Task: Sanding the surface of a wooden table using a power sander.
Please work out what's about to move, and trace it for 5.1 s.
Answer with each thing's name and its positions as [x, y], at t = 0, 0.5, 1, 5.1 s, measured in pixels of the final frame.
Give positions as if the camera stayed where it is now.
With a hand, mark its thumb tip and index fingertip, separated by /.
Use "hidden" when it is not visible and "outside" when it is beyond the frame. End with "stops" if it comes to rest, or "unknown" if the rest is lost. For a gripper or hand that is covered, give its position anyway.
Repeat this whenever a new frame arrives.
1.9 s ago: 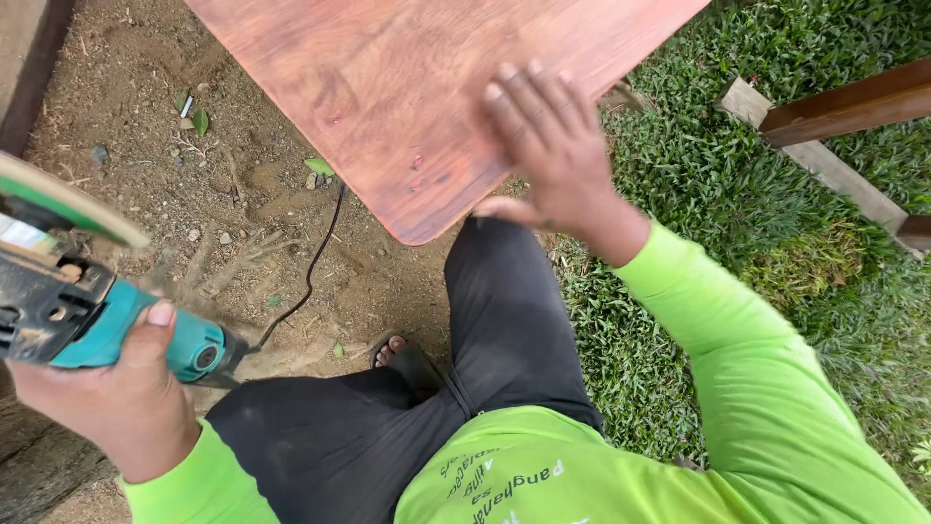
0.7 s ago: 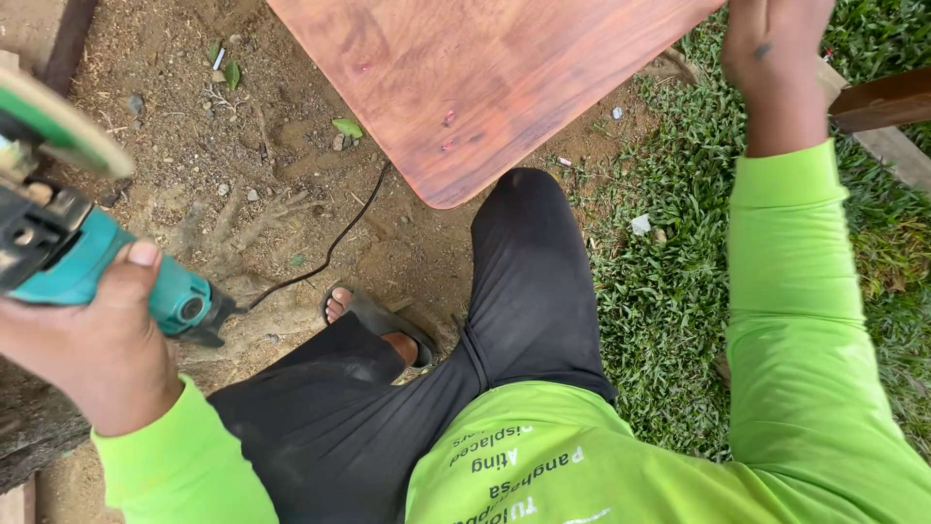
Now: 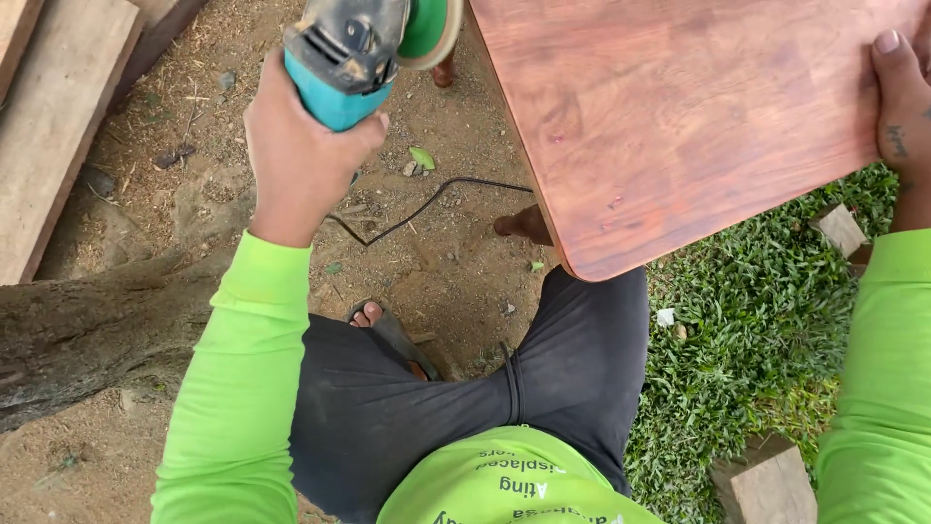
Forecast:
teal angle grinder with green sanding disc: [354, 51] [345, 36] [356, 9] [384, 106]
left hand: [379, 116]/[316, 54] [367, 100]/[313, 46] [375, 73]/[318, 24] [400, 155]/[366, 85]

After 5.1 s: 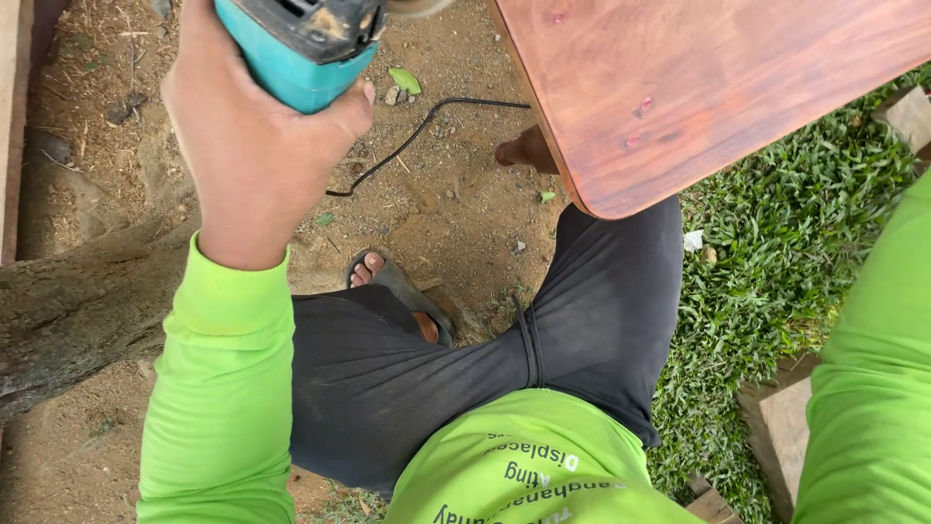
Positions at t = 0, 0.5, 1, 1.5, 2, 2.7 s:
teal angle grinder with green sanding disc: [305, 36] outside outside outside outside outside
left hand: [343, 105]/[269, 6] [364, 57]/outside [364, 61]/outside [367, 65]/outside [367, 63]/outside [380, 95]/[293, 53]

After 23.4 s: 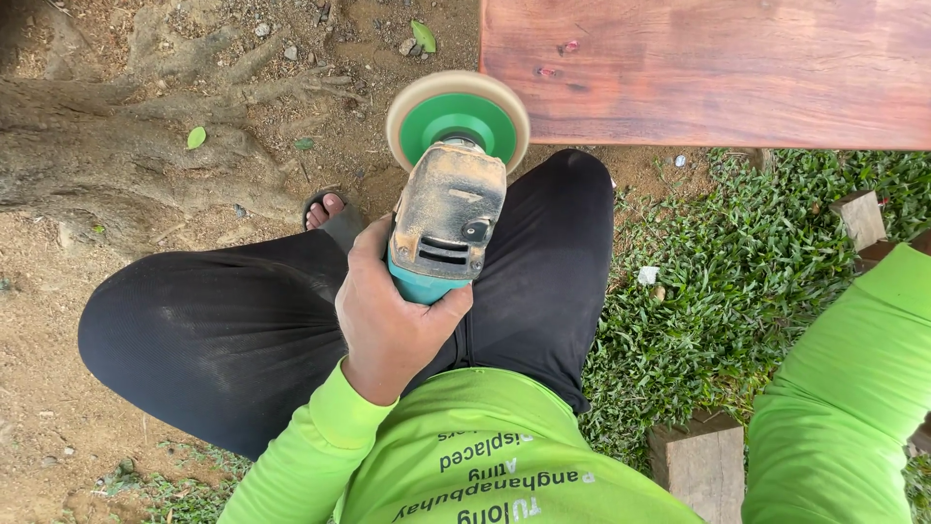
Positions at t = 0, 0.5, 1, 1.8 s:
teal angle grinder with green sanding disc: [448, 211] [309, 177] outside outside
left hand: [468, 280]/[387, 215] [379, 241]/[284, 211] outside outside

